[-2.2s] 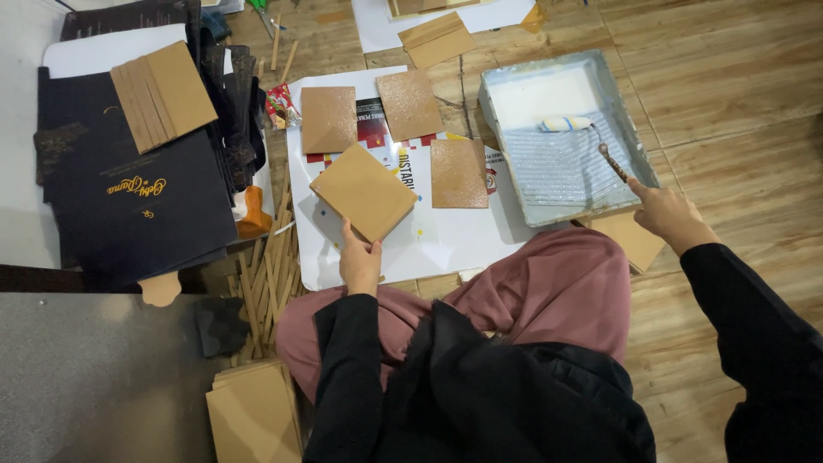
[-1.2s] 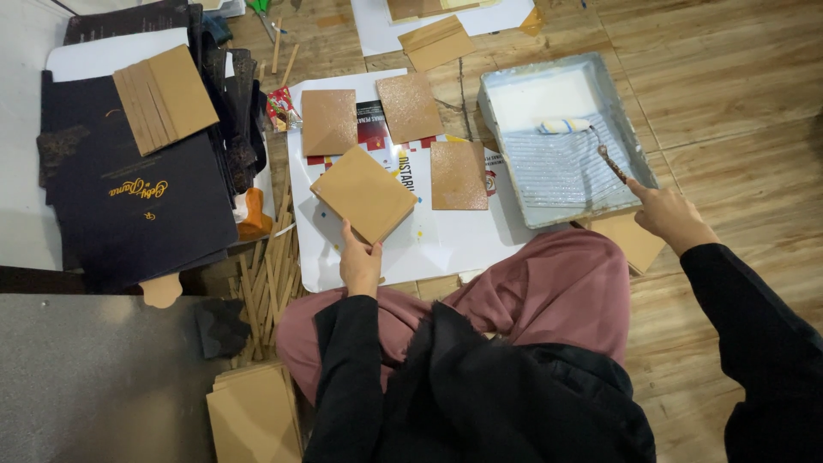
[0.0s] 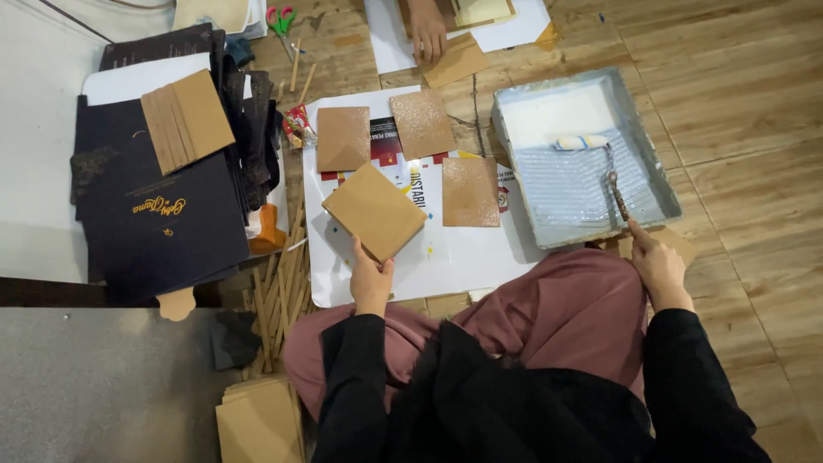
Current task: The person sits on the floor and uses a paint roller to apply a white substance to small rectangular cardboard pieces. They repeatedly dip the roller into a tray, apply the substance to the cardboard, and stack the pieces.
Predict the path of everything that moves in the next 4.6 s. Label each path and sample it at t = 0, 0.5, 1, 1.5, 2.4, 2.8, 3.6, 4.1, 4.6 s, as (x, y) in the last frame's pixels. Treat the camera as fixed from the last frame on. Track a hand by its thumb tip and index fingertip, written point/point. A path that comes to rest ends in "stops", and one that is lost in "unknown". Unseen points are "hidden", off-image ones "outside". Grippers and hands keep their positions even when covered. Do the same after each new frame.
paint roller with blue handle: (622, 208) (622, 210) (620, 210) (619, 211) (619, 210) (619, 211) (621, 213) (637, 222) (529, 204)
left hand: (387, 264)/(352, 240) (388, 264)/(354, 241) (389, 265)/(353, 242) (388, 265)/(354, 242) (388, 264)/(353, 241) (388, 263)/(353, 240) (389, 262)/(353, 241) (379, 260)/(359, 246) (376, 254)/(385, 266)
right hand: (636, 246)/(632, 224) (637, 248)/(632, 226) (636, 248)/(630, 227) (635, 250)/(629, 227) (633, 254)/(629, 227) (632, 256)/(628, 226) (632, 257)/(630, 226) (663, 271)/(655, 239) (584, 255)/(563, 222)

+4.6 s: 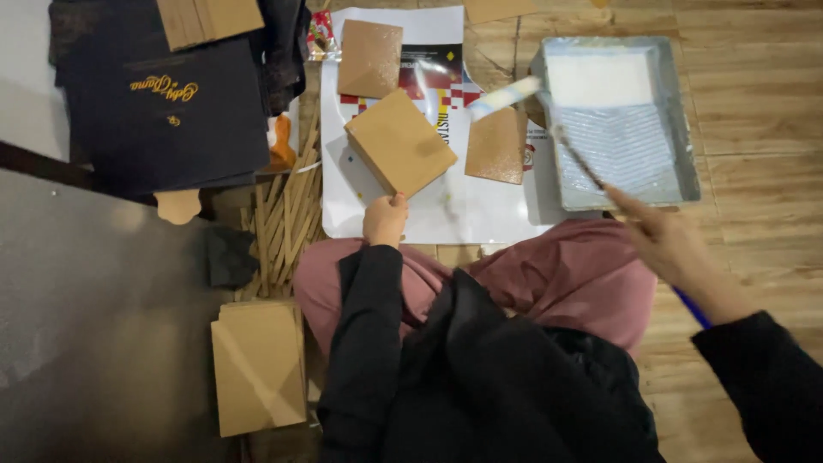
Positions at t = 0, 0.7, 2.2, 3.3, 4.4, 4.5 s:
paint roller with blue handle: (585, 167) (485, 174) (452, 163) (486, 213) (490, 187) (481, 175)
left hand: (398, 195)/(405, 210) (401, 203)/(408, 212) (401, 204)/(401, 214) (319, 183)/(315, 187) (397, 196)/(393, 197) (398, 196)/(394, 198)
right hand: (632, 230)/(617, 193) (527, 222)/(504, 191) (496, 210)/(471, 177) (530, 274)/(508, 230) (530, 234)/(508, 201) (517, 220)/(496, 189)

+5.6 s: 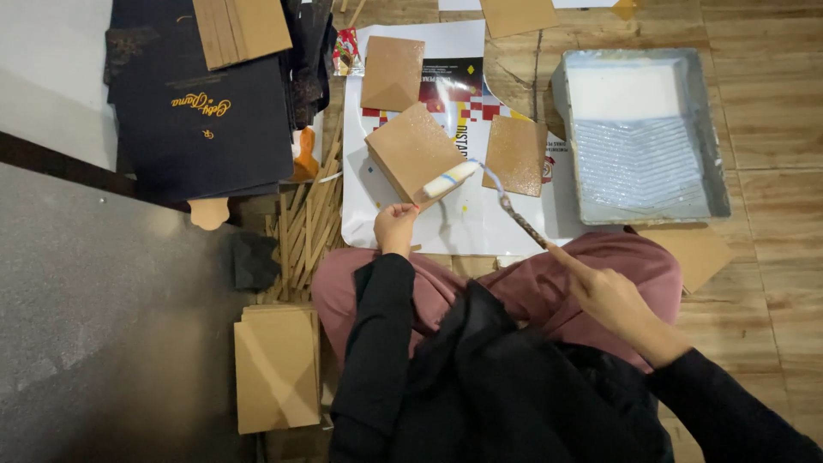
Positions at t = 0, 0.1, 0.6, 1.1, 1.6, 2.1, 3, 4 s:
paint roller with blue handle: (527, 228) (519, 220) (479, 171) (699, 223) stops
glossy brown cardboard rectangle: (514, 156) (514, 156) (514, 156) (514, 156) (514, 156) (514, 156) (514, 172) outside
left hand: (415, 211)/(411, 210) (415, 210)/(411, 209) (415, 212)/(412, 212) (412, 212)/(411, 216) (397, 201)/(399, 193) (512, 206)/(501, 189) (488, 190)/(477, 190) (368, 152)/(367, 143)
right hand: (575, 282)/(552, 244) (562, 268)/(539, 232) (521, 220)/(500, 186) (717, 290)/(725, 250) (720, 246)/(779, 223) (551, 202)/(557, 196) (542, 210)/(543, 205) (519, 61)/(519, 54)

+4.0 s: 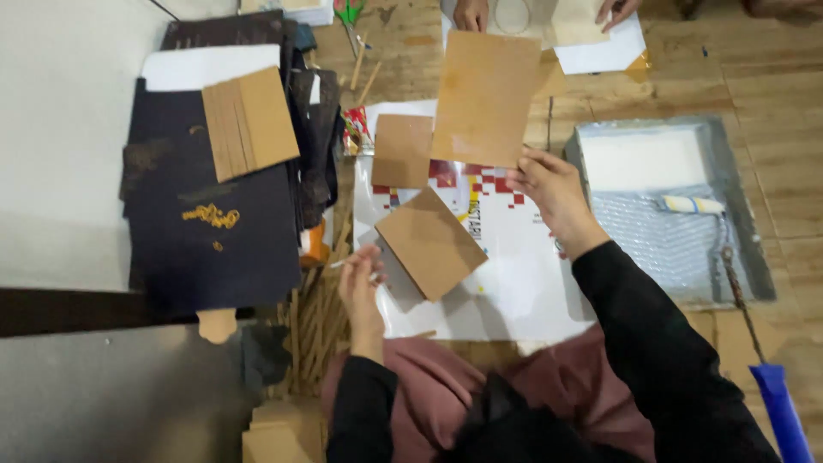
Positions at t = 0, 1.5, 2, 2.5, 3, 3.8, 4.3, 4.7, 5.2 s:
glossy brown cardboard rectangle: (485, 99) (383, 99) stops
brown cardboard rectangle: (431, 242) (431, 242) (431, 242) (424, 255) (431, 265) (489, 154) (470, 167) stops
left hand: (371, 261)/(370, 250) (361, 297)/(368, 290) (388, 301)/(398, 289) (392, 295)/(403, 285) (403, 311)/(400, 297) (390, 290)/(392, 278) (391, 285)/(391, 276) (414, 299)/(398, 283) (431, 316)/(397, 288)

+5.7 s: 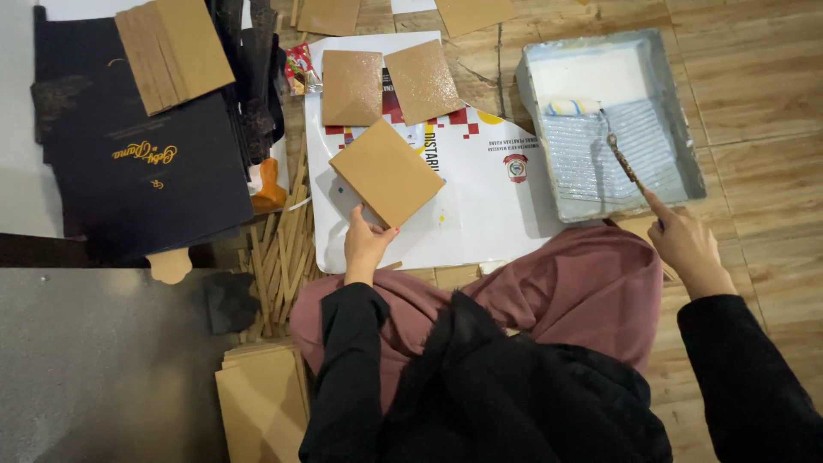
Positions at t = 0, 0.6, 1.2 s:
paint roller with blue handle: (629, 171) (662, 217) (674, 204)
left hand: (394, 232)/(359, 208) (393, 232)/(360, 208) (389, 235)/(379, 239)
right hand: (659, 228)/(651, 192) (719, 285)/(699, 248) (715, 289)/(717, 243)

